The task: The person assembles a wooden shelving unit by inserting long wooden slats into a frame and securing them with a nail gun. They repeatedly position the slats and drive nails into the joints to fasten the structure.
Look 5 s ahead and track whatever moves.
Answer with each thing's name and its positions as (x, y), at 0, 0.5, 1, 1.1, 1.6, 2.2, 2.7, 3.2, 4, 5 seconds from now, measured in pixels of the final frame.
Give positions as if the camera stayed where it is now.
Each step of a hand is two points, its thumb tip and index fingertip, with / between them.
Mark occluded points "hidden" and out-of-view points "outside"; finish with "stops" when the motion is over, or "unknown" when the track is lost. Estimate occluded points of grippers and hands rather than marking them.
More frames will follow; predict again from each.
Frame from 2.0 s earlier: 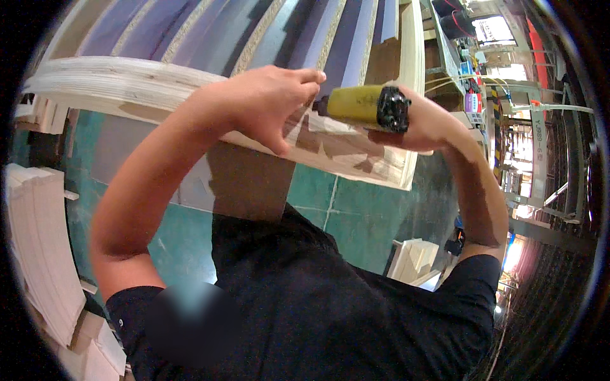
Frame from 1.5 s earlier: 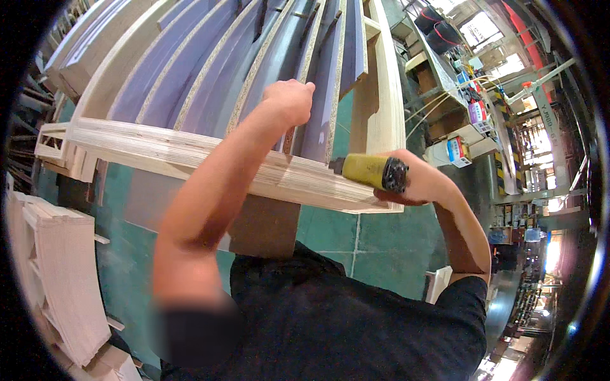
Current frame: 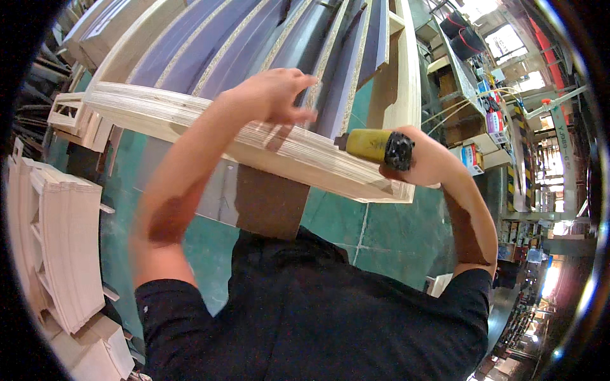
yellow and black pneumatic nail gun: (376, 148) (340, 118) (338, 117) (339, 117) (337, 115) (340, 117) (343, 115) (327, 157) (309, 160) (294, 101)
left hand: (309, 121)/(314, 79) (280, 163)/(312, 115) (283, 163)/(313, 113) (283, 163)/(313, 113) (283, 162)/(314, 112) (282, 162)/(312, 112) (244, 152)/(263, 93) (261, 86)/(270, 79) (255, 107)/(261, 69) (235, 144)/(263, 94)
right hand: (380, 181)/(377, 142) (352, 147)/(342, 125) (346, 147)/(337, 125) (347, 146)/(338, 127) (346, 145)/(336, 129) (352, 147)/(339, 127) (349, 146)/(340, 129) (341, 185)/(332, 162) (328, 185)/(330, 172) (298, 131)/(298, 106)

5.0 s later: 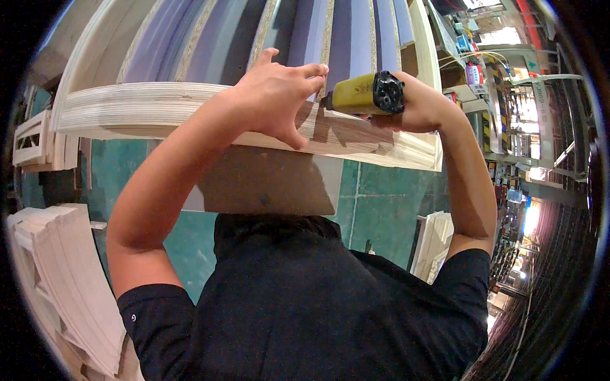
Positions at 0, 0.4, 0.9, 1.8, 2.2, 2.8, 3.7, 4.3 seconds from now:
yellow and black pneumatic nail gun: (365, 94) (364, 94) (369, 104) (354, 110) (356, 113) (321, 88) (310, 76) (308, 90)
left hand: (296, 140)/(318, 79) (294, 139)/(317, 79) (290, 132)/(315, 71) (245, 46)/(254, 19) (260, 64)/(255, 20) (233, 133)/(269, 62) (235, 135)/(270, 62) (207, 52)/(215, 41)
right hand: (377, 129)/(367, 99) (372, 125)/(363, 93) (378, 139)/(368, 107) (373, 143)/(368, 126) (370, 145)/(367, 129) (338, 128)/(333, 95) (318, 114)/(309, 78) (324, 127)/(316, 100)

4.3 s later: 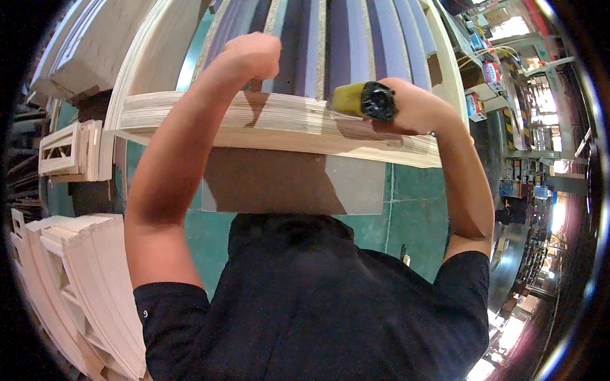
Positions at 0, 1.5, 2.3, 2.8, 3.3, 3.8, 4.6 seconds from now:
yellow and black pneumatic nail gun: (362, 100) (333, 82) (301, 67) (304, 68) (319, 100) (289, 98) (307, 98)
left hand: (265, 66)/(269, 57) (246, 131)/(265, 69) (251, 133)/(269, 70) (250, 134)/(267, 69) (224, 53)/(220, 27) (207, 57)/(207, 32) (218, 54)/(219, 36)
right hand: (378, 130)/(369, 108) (351, 114)/(338, 93) (312, 101)/(300, 79) (316, 103)/(304, 81) (333, 130)/(327, 110) (315, 129)/(316, 116) (326, 125)/(320, 109)

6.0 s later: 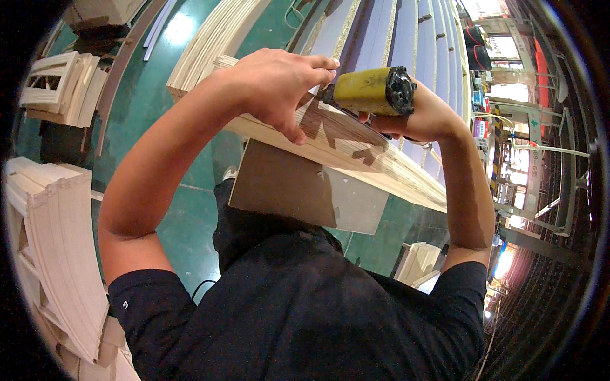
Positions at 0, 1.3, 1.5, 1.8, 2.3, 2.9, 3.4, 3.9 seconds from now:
yellow and black pneumatic nail gun: (370, 91) (375, 128) (373, 103) (369, 97) (369, 101) (384, 246) (372, 252) (374, 248)
left hand: (291, 133)/(329, 73) (287, 133)/(313, 80) (290, 133)/(314, 85) (286, 132)/(309, 85) (291, 132)/(311, 83) (293, 80)/(298, 76) (278, 65)/(281, 54) (315, 85)/(307, 73)
right hand: (373, 130)/(359, 99) (380, 164)/(372, 134) (379, 138)/(369, 111) (371, 134)/(361, 101) (377, 135)/(367, 107) (392, 257)/(383, 240) (368, 267)/(366, 255) (371, 258)/(370, 253)

